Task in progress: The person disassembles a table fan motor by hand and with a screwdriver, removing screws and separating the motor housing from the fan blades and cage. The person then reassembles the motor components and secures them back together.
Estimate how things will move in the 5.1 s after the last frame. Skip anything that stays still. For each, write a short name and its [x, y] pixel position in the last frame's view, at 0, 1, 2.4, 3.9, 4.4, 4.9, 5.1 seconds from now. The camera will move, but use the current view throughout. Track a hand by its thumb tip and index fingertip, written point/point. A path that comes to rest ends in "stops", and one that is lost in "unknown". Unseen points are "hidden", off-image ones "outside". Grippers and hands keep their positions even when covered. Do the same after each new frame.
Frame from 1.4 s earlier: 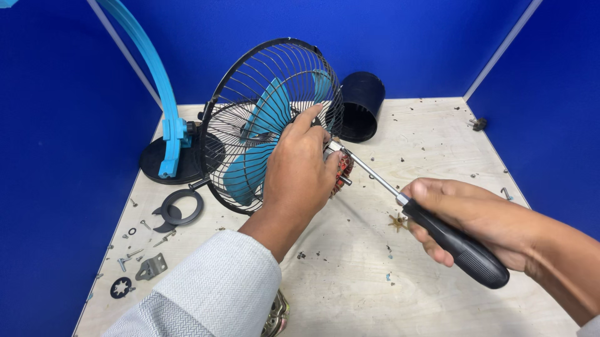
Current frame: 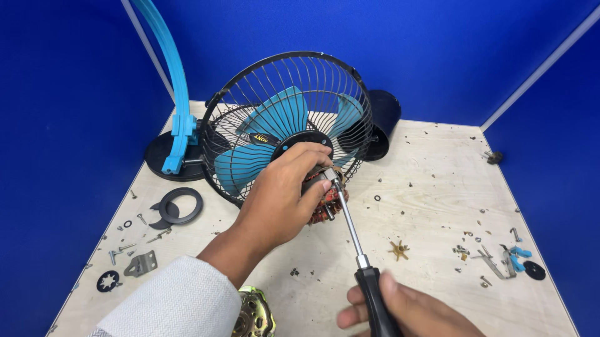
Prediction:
fan motor with blue blades and cage: [291, 139] [272, 152] [273, 151] [276, 152] [269, 152] [270, 149] [286, 143]
black-handled screwdriver: [366, 270] [413, 225] [422, 225] [428, 242] [418, 239] [415, 237] [376, 259]
left hand: [325, 185]/[327, 167] [325, 172]/[321, 156] [328, 173]/[324, 153] [332, 176]/[328, 159] [326, 172]/[322, 154] [327, 166]/[324, 149] [323, 176]/[327, 157]
right hand: [386, 277]/[367, 297] [421, 250]/[440, 236] [411, 236]/[426, 229] [396, 217]/[393, 218] [391, 199]/[364, 205] [395, 197]/[372, 207] [378, 233]/[354, 240]

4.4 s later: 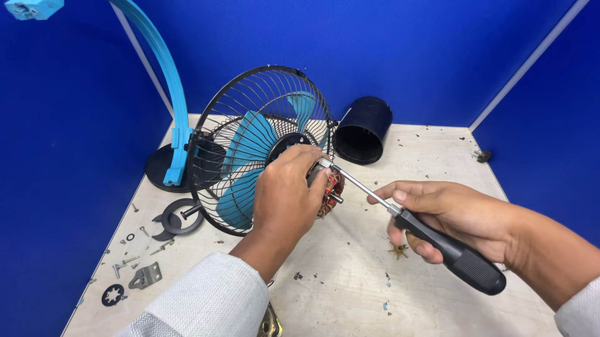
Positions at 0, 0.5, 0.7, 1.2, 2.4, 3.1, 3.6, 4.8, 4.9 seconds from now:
fan motor with blue blades and cage: [268, 154] [269, 152] [284, 145] [281, 150] [270, 153] [269, 152] [264, 155] stops
black-handled screwdriver: [414, 226] [410, 225] [374, 250] [398, 253] [390, 219] [397, 206] [396, 210] [403, 213] [402, 207]
left hand: [324, 170]/[319, 154] [324, 165]/[320, 148] [321, 174]/[324, 156] [324, 181]/[325, 165] [316, 169]/[314, 156] stops
right hand: [386, 190]/[361, 198] [390, 189]/[369, 200] [377, 224]/[354, 233] [402, 285]/[404, 258] [410, 254]/[413, 218] [419, 217]/[418, 218] [393, 202]/[405, 229] [389, 190]/[394, 197] [392, 220]/[408, 203]

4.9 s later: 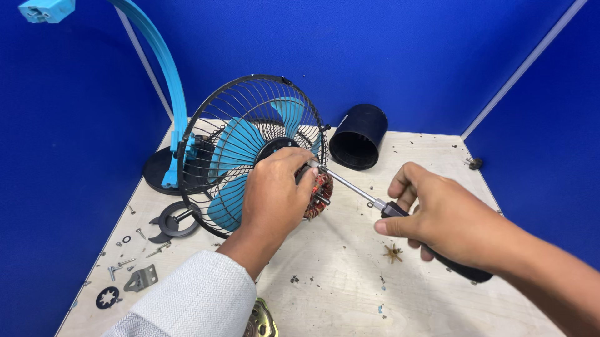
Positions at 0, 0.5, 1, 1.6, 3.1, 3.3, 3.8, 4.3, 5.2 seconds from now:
black-handled screwdriver: [396, 213] [400, 214] [385, 214] [387, 239] [431, 281] [426, 281] [406, 284] stops
long screw: hidden hidden hidden hidden [482, 250] [482, 250] [482, 250] [489, 246] [303, 171]
left hand: [312, 168]/[310, 157] [311, 170]/[310, 161] [316, 194]/[308, 158] [315, 199]/[308, 163] [304, 205]/[271, 168] [300, 203]/[271, 149] [298, 197]/[276, 148] [303, 197]/[280, 153] [303, 206]/[284, 164]
right hand: [383, 226]/[400, 209] [378, 193]/[385, 217] [373, 227]/[365, 202] [370, 212]/[343, 214] [426, 302]/[426, 277] [419, 305]/[423, 279] [492, 260]/[490, 254] [483, 266]/[488, 265] [311, 178]/[318, 189]

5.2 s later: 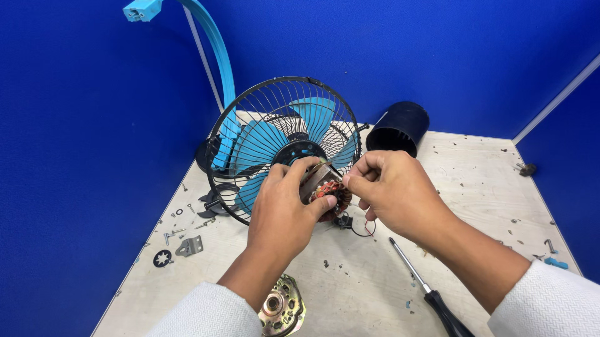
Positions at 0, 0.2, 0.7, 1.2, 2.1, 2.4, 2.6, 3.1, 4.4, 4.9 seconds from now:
fan motor with blue blades and cage: [289, 154] [289, 155] [290, 154] [289, 153] [288, 151] [291, 153] [296, 152] [307, 152] [309, 149] [311, 148]
long screw: [336, 171] [335, 172] [337, 175] [336, 175] [333, 170] [335, 174] [358, 179] hidden hidden hidden
right hand: [344, 176]/[350, 188] [345, 181]/[352, 190] [345, 185]/[353, 184] [345, 188]/[354, 189] [340, 180]/[348, 180] [333, 181]/[336, 177] [361, 187]/[359, 182] [524, 251]/[523, 245] [532, 309]/[532, 302] [521, 299]/[529, 290]

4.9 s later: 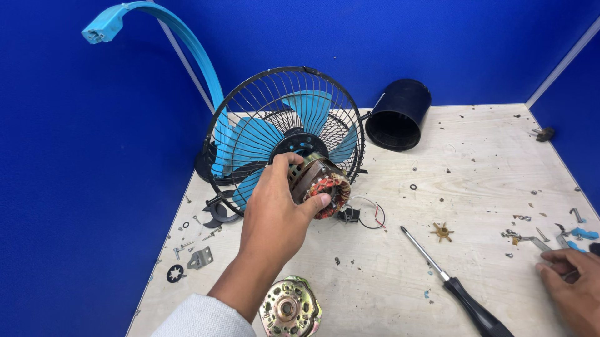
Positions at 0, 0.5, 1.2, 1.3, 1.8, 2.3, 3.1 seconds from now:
long screw: hidden [526, 238] [523, 218] stops
left hand: [326, 199]/[297, 158] [325, 199]/[297, 161] [324, 204]/[297, 155] [324, 205]/[293, 148] [320, 212]/[294, 168] [321, 210]/[294, 171] [307, 200]/[280, 161]
right hand: [539, 267]/[546, 257] [539, 244]/[536, 238] [562, 238]/[557, 230] [563, 238]/[558, 228] [568, 246]/[561, 237] [574, 268]/[565, 255] [562, 273]/[550, 262]

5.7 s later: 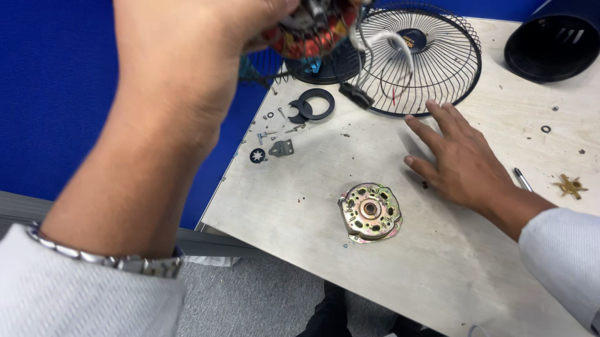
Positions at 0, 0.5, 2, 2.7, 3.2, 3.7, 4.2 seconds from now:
fan motor with blue blades and cage: [295, 28] [308, 49] [346, 79] [347, 109] [340, 76] [332, 63] [310, 95]
short metal pin: hidden [331, 79] [374, 137] [379, 168] [414, 229] [414, 229] hidden
left hand: [291, 14]/outside [335, 117]/[303, 65] [368, 161]/[362, 113] [372, 177]/[368, 142] [372, 143]/[359, 108] [362, 121]/[344, 83] [338, 161]/[331, 115]
right hand: [405, 163]/[405, 122] [410, 149]/[407, 111] [443, 222]/[443, 177] [446, 224]/[446, 179] [459, 246]/[452, 199] [430, 223]/[413, 196] [462, 285]/[460, 264]

